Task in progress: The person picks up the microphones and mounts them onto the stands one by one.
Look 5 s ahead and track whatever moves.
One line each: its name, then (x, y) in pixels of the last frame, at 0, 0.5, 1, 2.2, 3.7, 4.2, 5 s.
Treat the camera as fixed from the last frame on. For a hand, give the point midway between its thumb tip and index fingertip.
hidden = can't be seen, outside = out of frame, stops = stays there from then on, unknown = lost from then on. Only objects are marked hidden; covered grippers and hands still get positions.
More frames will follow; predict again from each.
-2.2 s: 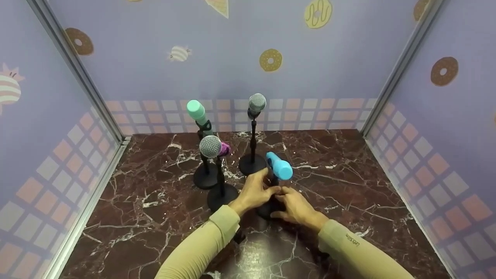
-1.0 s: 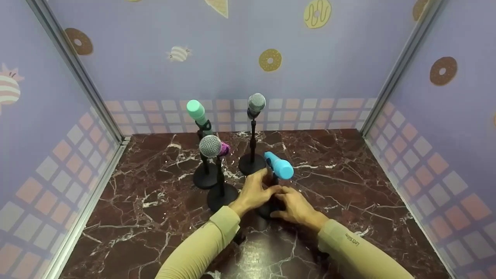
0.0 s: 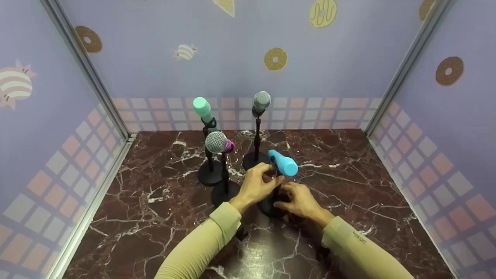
left hand: (278, 172) (279, 171) (280, 172) (281, 164) stops
right hand: (273, 194) (275, 179) stops

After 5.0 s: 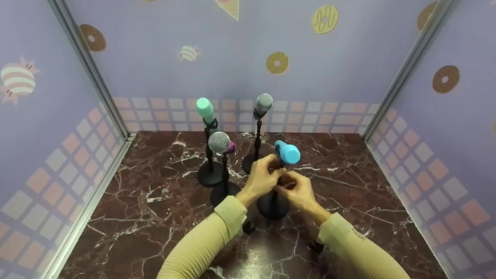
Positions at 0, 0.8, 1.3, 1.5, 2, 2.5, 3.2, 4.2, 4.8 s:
left hand: (281, 165) (281, 164) (282, 165) (282, 165) (281, 165) (281, 164) (280, 165) (279, 165) (274, 175)

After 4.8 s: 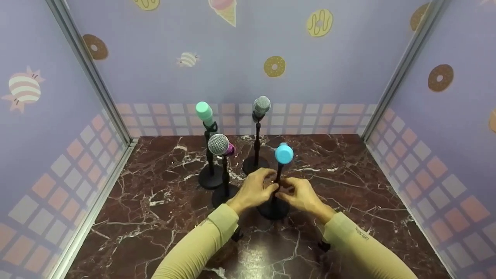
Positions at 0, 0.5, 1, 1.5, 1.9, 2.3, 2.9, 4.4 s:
black stand with blue microphone: (277, 179) (277, 180) (278, 180) (278, 180) (283, 180) (288, 177) (297, 169) (308, 158)
left hand: (274, 176) (267, 196) (269, 203) (269, 204) (273, 204) (279, 199) (286, 191) (295, 179)
right hand: (275, 186) (277, 199) (274, 203) (273, 206) (280, 203) (284, 199) (292, 190) (300, 180)

